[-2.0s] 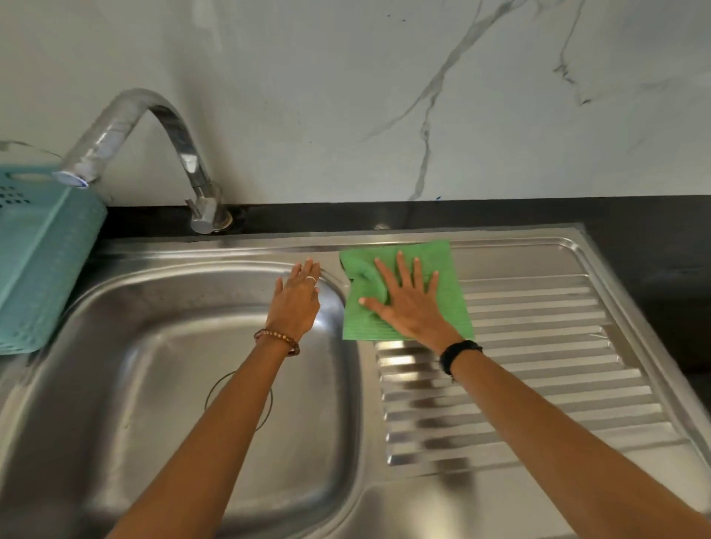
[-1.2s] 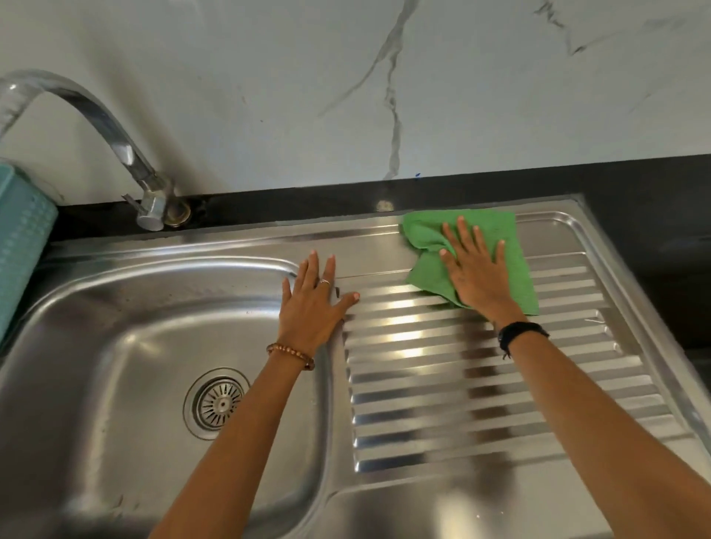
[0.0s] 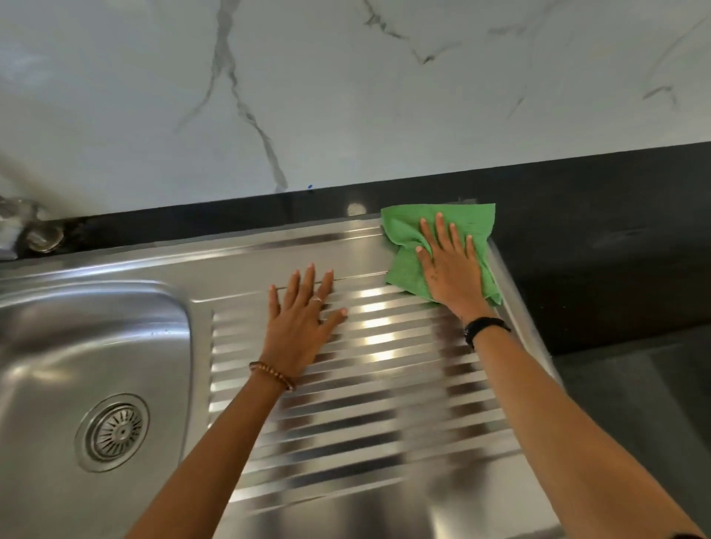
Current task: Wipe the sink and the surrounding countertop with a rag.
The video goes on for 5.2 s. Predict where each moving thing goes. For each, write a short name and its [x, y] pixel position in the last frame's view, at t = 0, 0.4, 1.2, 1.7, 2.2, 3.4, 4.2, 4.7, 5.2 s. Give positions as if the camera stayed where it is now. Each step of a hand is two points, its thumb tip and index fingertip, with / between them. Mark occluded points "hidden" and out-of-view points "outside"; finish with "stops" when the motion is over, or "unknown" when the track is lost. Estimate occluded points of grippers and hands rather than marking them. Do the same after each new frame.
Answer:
green cleaning rag: [440, 251] [455, 284] [477, 307] [456, 286] [282, 306] [347, 321] [480, 349] [342, 351] [228, 371]
left hand: [345, 314]/[329, 266] [402, 308]/[382, 271] [406, 321]/[381, 274] [269, 393]/[209, 356] [252, 395]/[191, 365] [323, 414]/[299, 364] [378, 423]/[372, 368] [224, 445]/[205, 395] [189, 455]/[163, 407]
right hand: [423, 246]/[428, 216] [426, 280]/[435, 248] [451, 308]/[461, 271] [429, 278]/[445, 246] [246, 306]/[267, 267] [324, 332]/[317, 298] [465, 354]/[472, 313] [309, 358]/[336, 313] [188, 419]/[185, 368]

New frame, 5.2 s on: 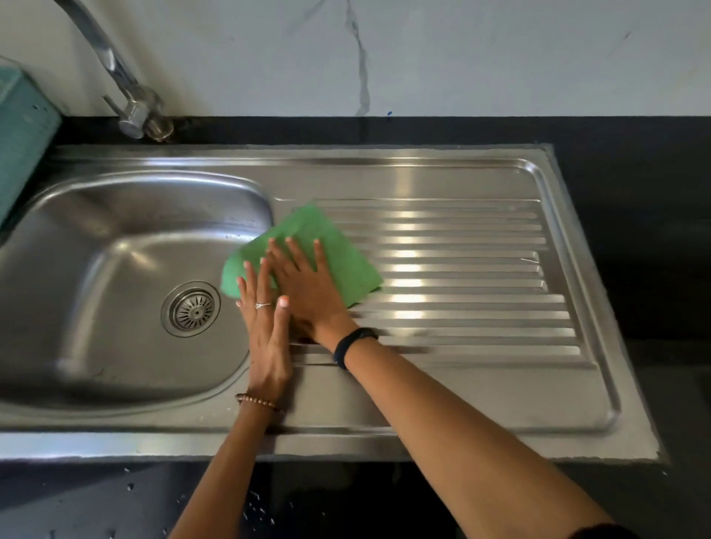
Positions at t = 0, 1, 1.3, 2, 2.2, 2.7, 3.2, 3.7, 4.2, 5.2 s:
green cleaning rag: [302, 258] [555, 337] [534, 302] [305, 308] [321, 326] [471, 317] [558, 369] [560, 353] [385, 356] [479, 375]
left hand: [279, 296]/[259, 261] [390, 347]/[377, 292] [318, 365]/[279, 302] [285, 374]/[237, 304] [276, 380]/[247, 305] [412, 413]/[403, 356] [451, 435]/[442, 370] [404, 425]/[398, 366] [270, 389]/[249, 346] [368, 448]/[357, 398]
right hand: [267, 287]/[267, 248] [537, 349]/[545, 304] [499, 290]/[525, 260] [268, 331]/[272, 289] [281, 352]/[282, 308] [444, 330]/[440, 291] [540, 391]/[544, 345] [528, 356]/[535, 314] [349, 367]/[347, 322] [464, 395]/[458, 350]

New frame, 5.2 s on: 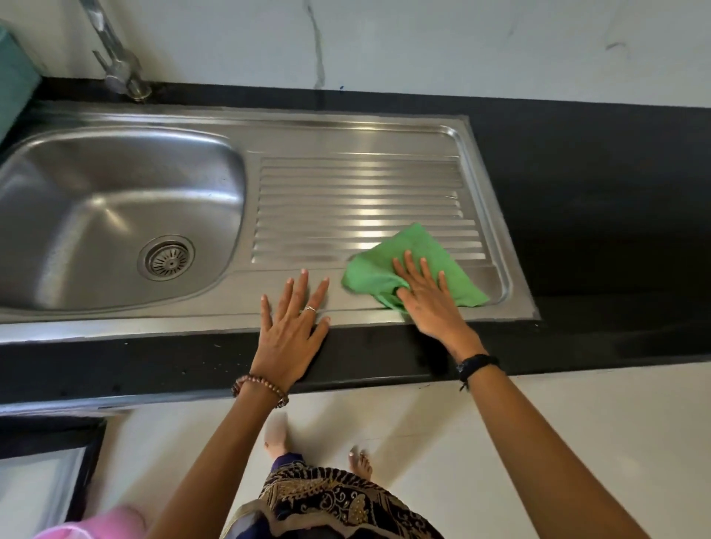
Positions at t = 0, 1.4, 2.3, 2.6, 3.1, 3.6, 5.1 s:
green cleaning rag: [411, 270] [192, 295] outside [2, 325] outside outside [184, 164]
left hand: [327, 317]/[318, 276] [112, 332]/[92, 297] outside outside outside outside [74, 178]/[68, 136]
right hand: [400, 285]/[396, 254] [151, 325]/[143, 298] outside [6, 328]/outside outside [2, 264]/outside [158, 157]/[197, 171]

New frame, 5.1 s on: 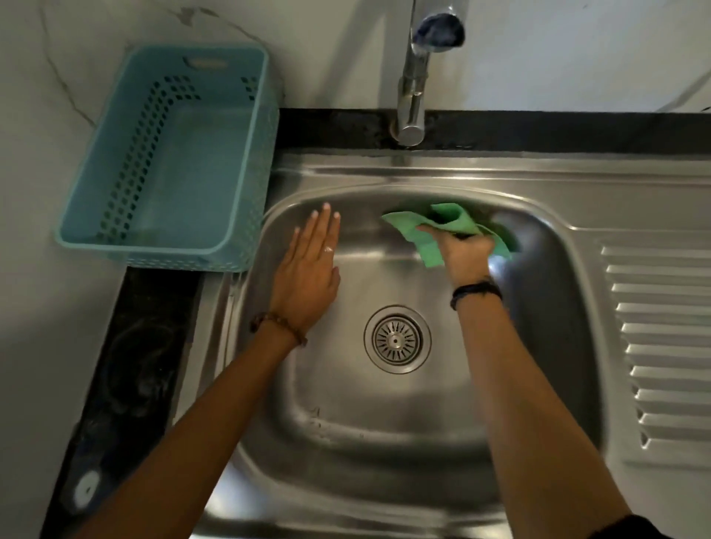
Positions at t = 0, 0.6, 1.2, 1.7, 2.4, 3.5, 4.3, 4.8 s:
green cleaning rag: [447, 232] [462, 228] [463, 220] [532, 254] [550, 303] [525, 455] [287, 443] [402, 411]
left hand: [331, 264]/[332, 210] [323, 255]/[324, 185] [322, 269]/[316, 209] [295, 292]/[295, 234] [276, 403]/[267, 343] [251, 414]/[250, 362] [230, 399]/[236, 352] [279, 385]/[335, 364]
right hand: [424, 227]/[451, 235] [488, 204]/[465, 219] [461, 235]/[412, 226] [500, 285]/[500, 261] [520, 342]/[519, 317] [483, 449]/[498, 444] [269, 402]/[258, 415] [380, 436]/[371, 398]

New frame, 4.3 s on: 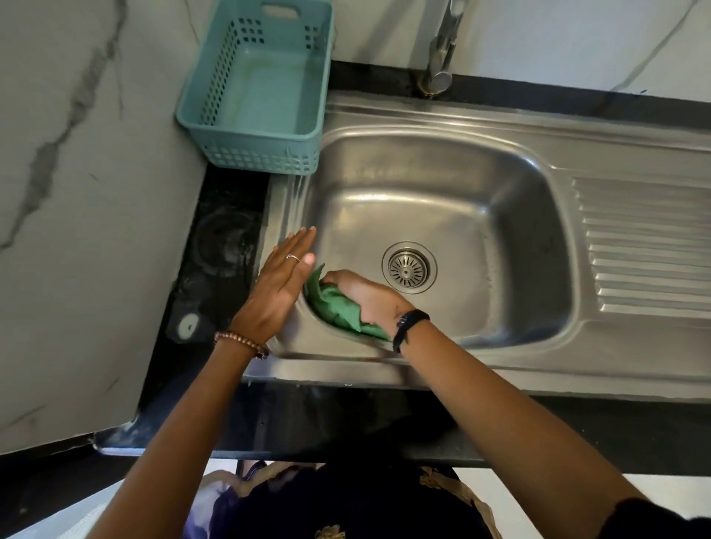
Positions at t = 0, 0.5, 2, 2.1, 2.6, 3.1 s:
green cleaning rag: [342, 307] [453, 238] [506, 207] [484, 223] [417, 216] [275, 64]
left hand: [309, 258]/[310, 227] [379, 204]/[406, 210] [522, 159]/[522, 170] [485, 154]/[489, 163] [382, 199]/[380, 184] [238, 36]/[233, 6]
right hand: [328, 277]/[321, 282] [436, 258]/[425, 244] [507, 159]/[470, 170] [499, 179]/[472, 182] [431, 209]/[431, 173] [293, 65]/[307, 5]

